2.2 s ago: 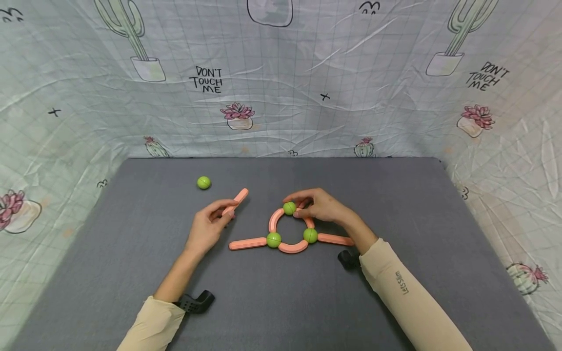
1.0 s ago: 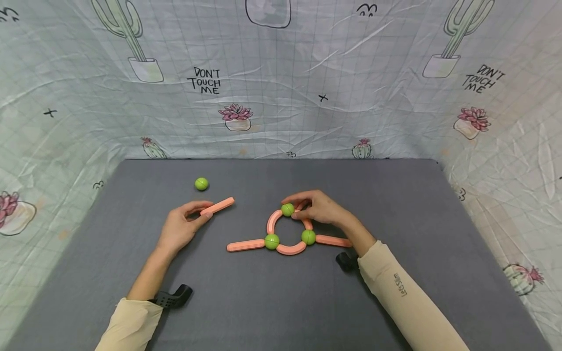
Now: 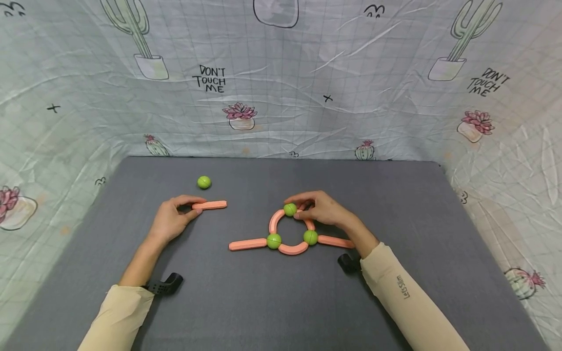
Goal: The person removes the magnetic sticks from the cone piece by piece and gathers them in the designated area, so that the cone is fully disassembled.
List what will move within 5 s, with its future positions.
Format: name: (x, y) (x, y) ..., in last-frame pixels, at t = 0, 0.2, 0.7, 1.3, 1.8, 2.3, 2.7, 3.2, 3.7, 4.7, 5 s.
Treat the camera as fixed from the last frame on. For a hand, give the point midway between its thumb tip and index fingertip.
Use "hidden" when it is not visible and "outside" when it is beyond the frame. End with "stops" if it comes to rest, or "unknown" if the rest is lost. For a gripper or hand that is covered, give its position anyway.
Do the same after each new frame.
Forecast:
left hand: (201, 206) (199, 205) (195, 202) (195, 200) (195, 199) (196, 200) (222, 218) (240, 235) (246, 242) (250, 246) (250, 245)
right hand: (288, 211) (287, 211) (288, 212) (288, 211) (290, 209) (293, 208) (291, 212) (280, 226) (274, 235) (268, 244) (269, 243)

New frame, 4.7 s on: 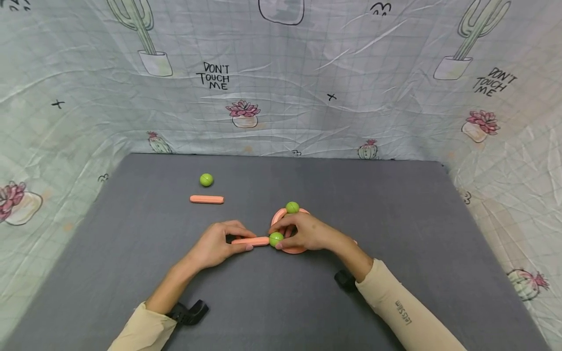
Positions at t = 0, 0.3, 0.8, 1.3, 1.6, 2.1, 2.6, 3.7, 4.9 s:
straight pink magnetic stick: (250, 242) (251, 241) (246, 240) (237, 231) (227, 225) (215, 221) (214, 219) (208, 218) (207, 217)
left hand: (252, 244) (253, 243) (249, 242) (238, 231) (228, 226) (214, 223) (213, 221) (207, 219) (206, 217)

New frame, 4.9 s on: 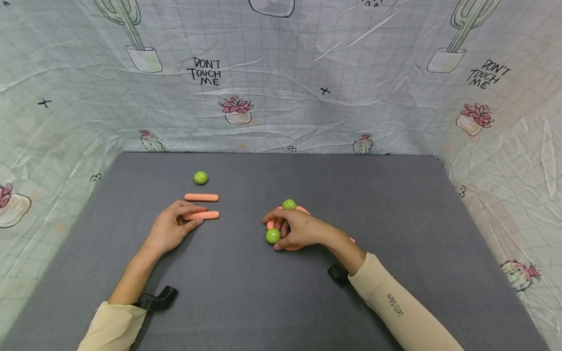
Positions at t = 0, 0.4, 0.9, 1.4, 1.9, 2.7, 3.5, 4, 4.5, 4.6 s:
left hand: (200, 215) (196, 214) (196, 214) (194, 211) (204, 209) (252, 227) (282, 242) (292, 248) (303, 238) (304, 238)
right hand: (268, 237) (268, 235) (272, 230) (285, 224) (299, 225) (316, 230) (324, 239) (328, 243) stops

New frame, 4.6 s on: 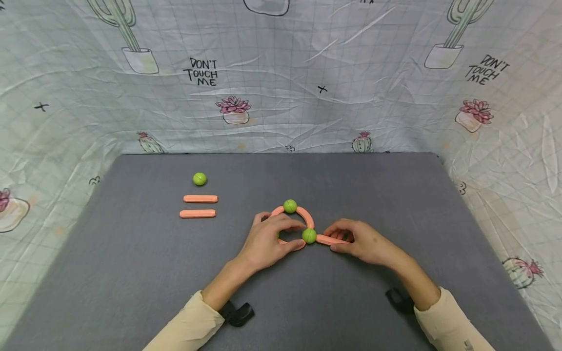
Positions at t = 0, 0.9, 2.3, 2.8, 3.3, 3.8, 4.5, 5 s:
straight pink magnetic stick: (334, 241) (333, 242) (359, 225) (366, 209) (367, 201) stops
right hand: (326, 244) (326, 244) (364, 227) (370, 209) (370, 201) (369, 196) (369, 193) (353, 197)

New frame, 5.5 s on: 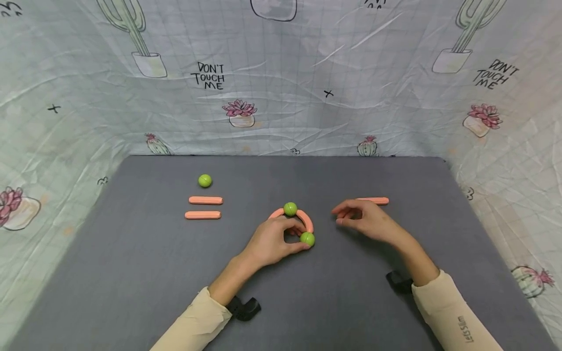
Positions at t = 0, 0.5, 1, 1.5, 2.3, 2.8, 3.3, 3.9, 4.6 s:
curved pink magnetic stick: (306, 219) (305, 221) (305, 223) (310, 233) (311, 235) (314, 232) (320, 234) stops
chain of green balls and curved pink sticks: (290, 229) (288, 229) (288, 228) (291, 225) (286, 225) (281, 225) (277, 225) (272, 228) (272, 227)
left hand: (305, 242) (306, 247) (302, 246) (296, 246) (289, 248) (278, 255) (269, 255) (256, 255) (280, 227)
right hand: (334, 219) (313, 230) (307, 232) (308, 239) (306, 246) (307, 244) (314, 244) (318, 242) (323, 242)

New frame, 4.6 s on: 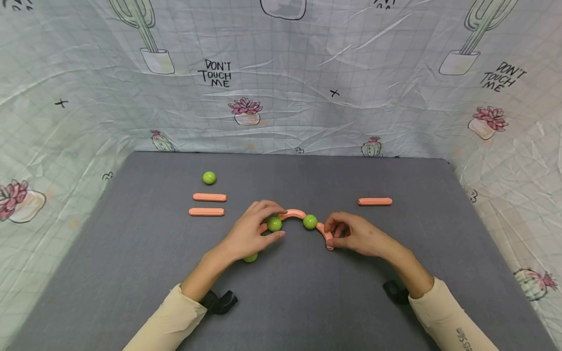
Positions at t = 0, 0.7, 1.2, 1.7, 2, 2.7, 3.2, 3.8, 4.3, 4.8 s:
curved pink magnetic stick: (327, 234) (326, 234) (325, 235) (326, 235) (329, 236) (333, 237) (348, 234) (375, 231) (385, 230) (392, 229)
left hand: (284, 226) (307, 222) stops
right hand: (326, 241) (321, 235) (319, 233) (319, 233) (319, 233) (325, 241) (342, 240) (368, 235) (378, 234) (385, 232)

